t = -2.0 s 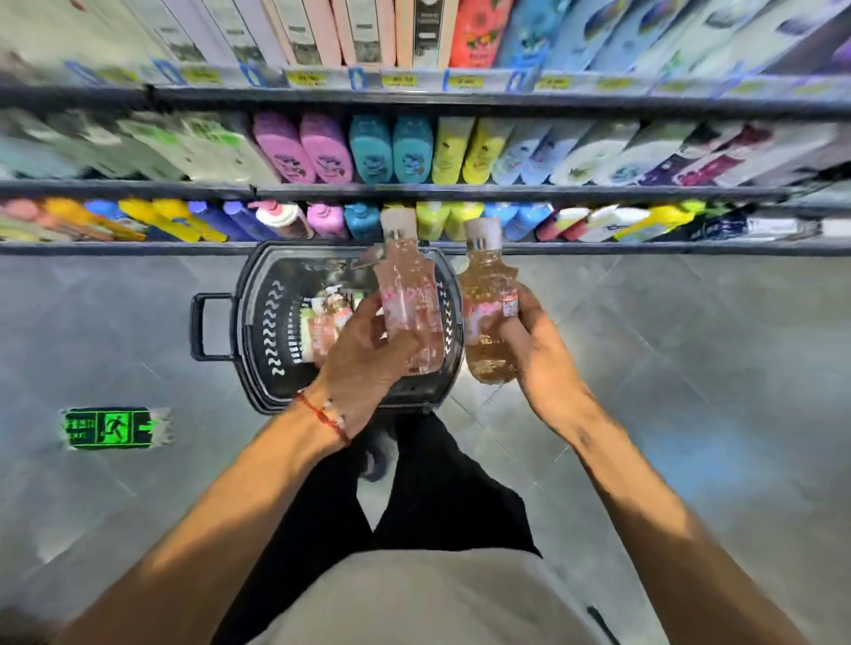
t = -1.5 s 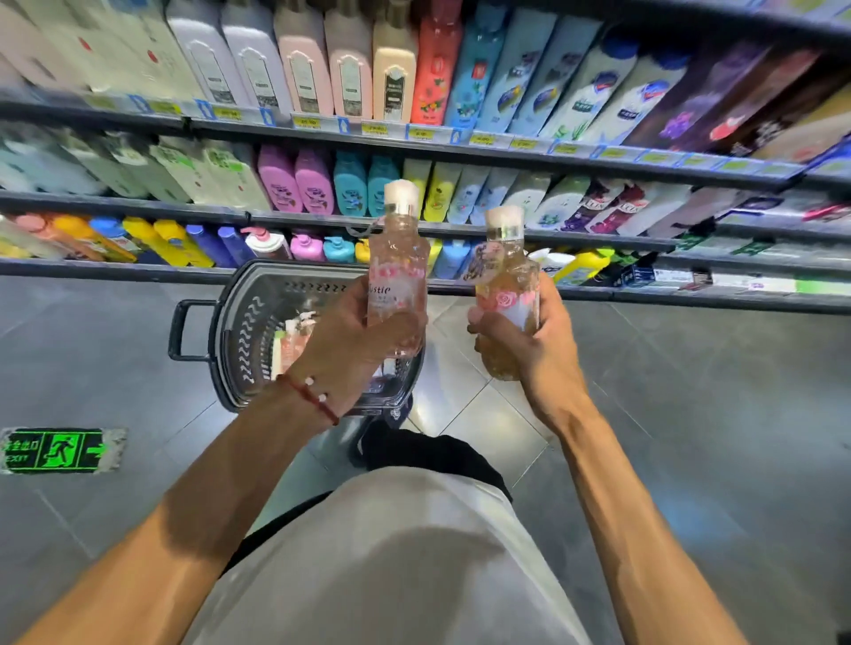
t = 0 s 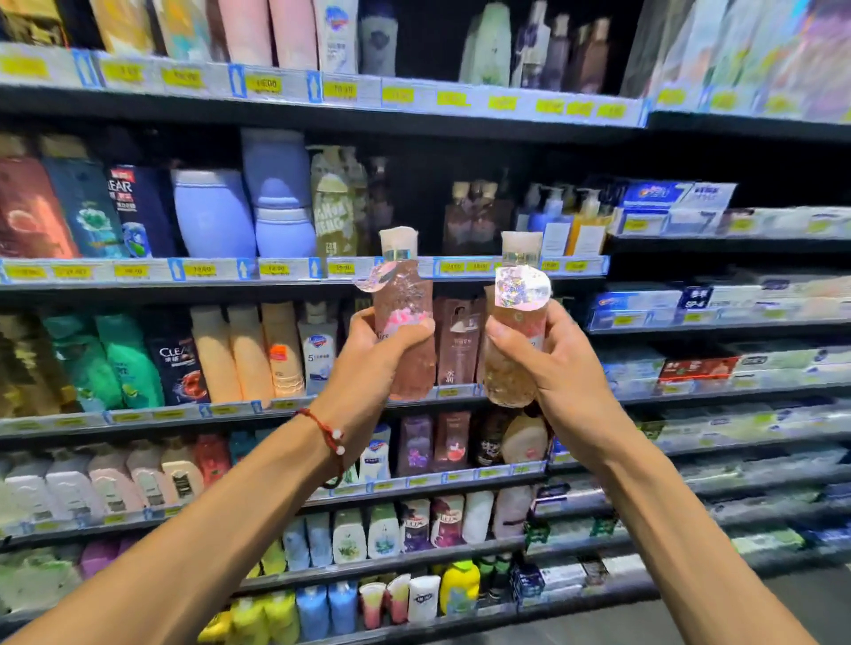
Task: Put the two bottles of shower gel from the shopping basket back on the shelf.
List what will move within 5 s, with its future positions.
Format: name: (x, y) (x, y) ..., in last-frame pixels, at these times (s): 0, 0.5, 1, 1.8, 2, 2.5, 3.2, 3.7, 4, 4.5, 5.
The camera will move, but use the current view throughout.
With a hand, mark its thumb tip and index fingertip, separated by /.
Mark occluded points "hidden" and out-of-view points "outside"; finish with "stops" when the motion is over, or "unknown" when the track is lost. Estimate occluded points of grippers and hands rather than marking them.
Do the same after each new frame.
small pink shower gel bottle with cap: (403, 317) (453, 254) (459, 209) (458, 226) stops
small amber shower gel bottle with cap: (515, 322) (539, 269) (525, 234) (512, 236) (512, 237) (526, 231) (501, 220) (504, 226) stops
left hand: (432, 325)/(408, 313) (479, 273)/(456, 258) (473, 230)/(457, 204) (477, 244)/(454, 235) (478, 246)/(449, 236) (472, 270)/(444, 239) (450, 293)/(430, 265) (448, 293)/(429, 264) (447, 294)/(431, 257) (455, 283)/(434, 260) (447, 295)/(428, 258)
right hand: (487, 323)/(500, 302) (521, 277)/(527, 252) (513, 241)/(517, 225) (502, 242)/(505, 228) (502, 243)/(507, 229) (511, 244)/(520, 227) (489, 235)/(500, 215) (489, 240)/(504, 227) (494, 240)/(509, 227) (503, 248)/(522, 223) (500, 298)/(509, 267)

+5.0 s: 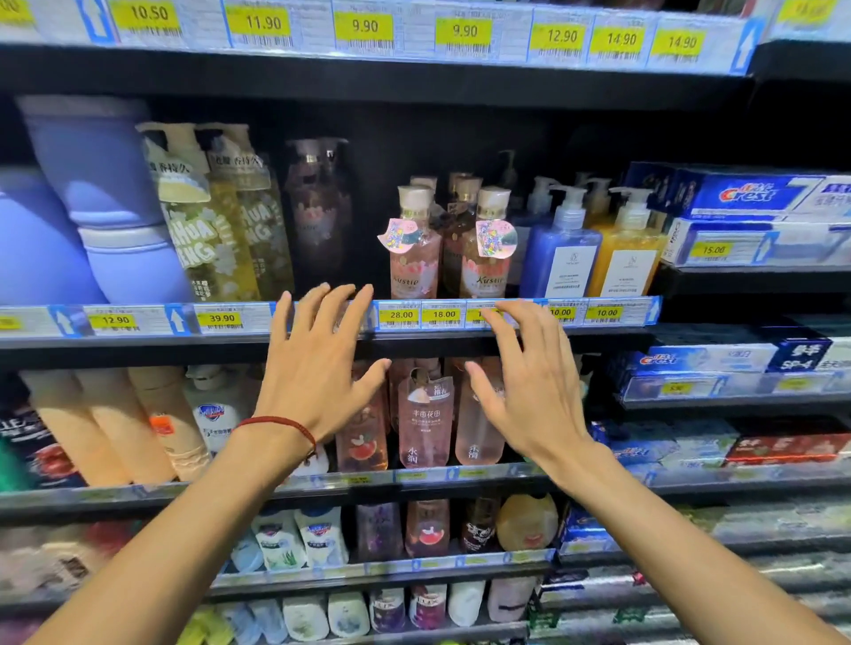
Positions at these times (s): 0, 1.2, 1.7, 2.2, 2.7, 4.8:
left hand: (383, 363)/(361, 299) outside outside outside outside outside
right hand: (473, 366)/(491, 315) outside outside outside outside outside

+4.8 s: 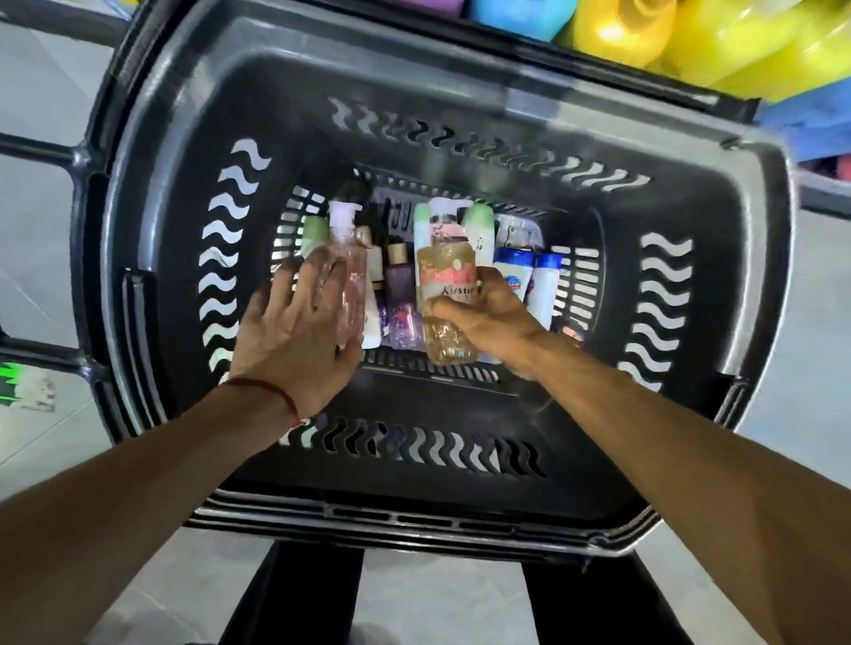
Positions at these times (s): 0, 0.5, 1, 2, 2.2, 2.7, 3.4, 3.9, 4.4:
pink Kustie pump bottle: (346, 277) (350, 276) (354, 275) (692, 401) hidden hidden hidden hidden hidden
amber Kustie pump bottle: (448, 286) (484, 293) (474, 307) hidden hidden hidden hidden hidden hidden
right hand: (430, 312)/(443, 296) (461, 322)/(495, 283) (451, 337)/(490, 293) unknown

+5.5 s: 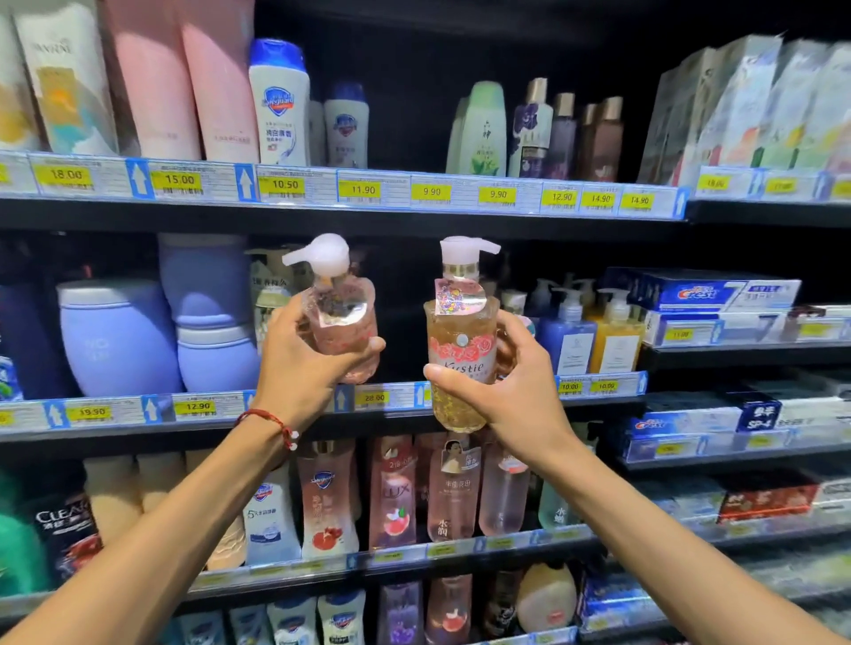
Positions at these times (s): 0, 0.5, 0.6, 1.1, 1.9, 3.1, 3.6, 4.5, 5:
pink Kustie pump bottle: (339, 314) (359, 333) stops
amber Kustie pump bottle: (461, 343) (482, 353) (483, 352) (477, 359) (447, 366) (404, 322) (407, 329) stops
left hand: (387, 347)/(351, 303) (390, 362)/(354, 322) (385, 361)/(348, 327) (380, 352)/(330, 320) (338, 444)/(324, 385) (337, 441)/(323, 383) (338, 441)/(323, 383) (335, 445)/(323, 385) (335, 448)/(324, 385)
right hand: (431, 374)/(465, 316) (449, 381)/(481, 327) (451, 381)/(482, 329) (447, 389)/(475, 339) (417, 393)/(453, 343) (373, 342)/(427, 306) (383, 354)/(434, 314) (388, 366)/(436, 325) (404, 426)/(418, 383)

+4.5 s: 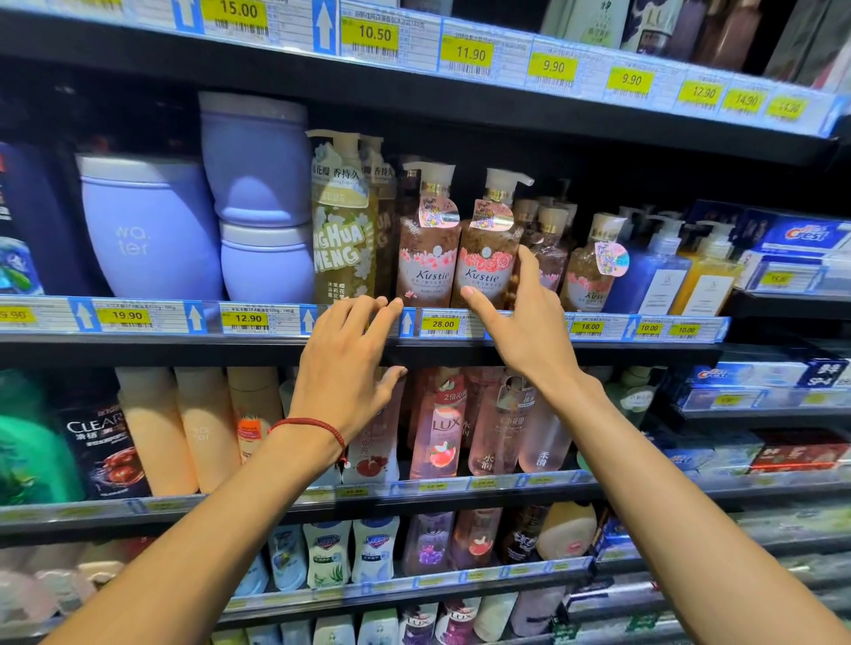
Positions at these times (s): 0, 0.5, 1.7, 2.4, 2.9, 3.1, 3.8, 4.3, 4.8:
left hand: (396, 372)/(386, 306) (402, 374)/(389, 305) outside outside outside outside outside outside outside
right hand: (464, 289)/(514, 248) (486, 355)/(501, 309) outside outside outside outside outside outside outside

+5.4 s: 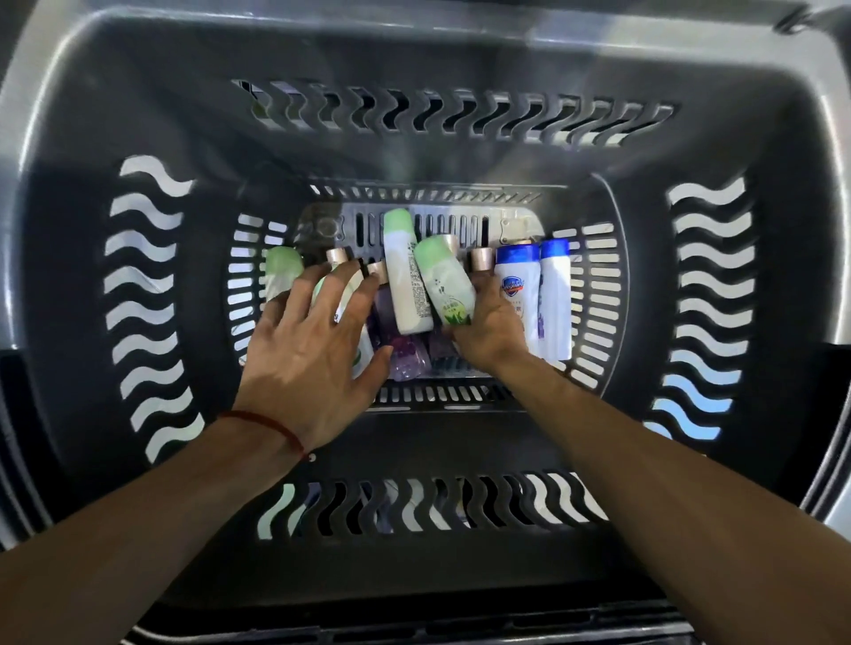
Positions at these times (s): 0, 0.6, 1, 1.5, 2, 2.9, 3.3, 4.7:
white shower gel bottle with green cap: (447, 282) (537, 267) (531, 286) (704, 355) hidden hidden hidden hidden
white shower gel bottle with green cap: (406, 271) (408, 269) (416, 279) (503, 395) hidden hidden hidden hidden
left hand: (386, 349)/(366, 276) (436, 299)/(387, 283) (426, 318)/(407, 299) (552, 538)/(441, 421) unknown
right hand: (445, 327)/(476, 285) (516, 290)/(536, 271) (512, 307)/(533, 288) (737, 462)/(744, 386) unknown

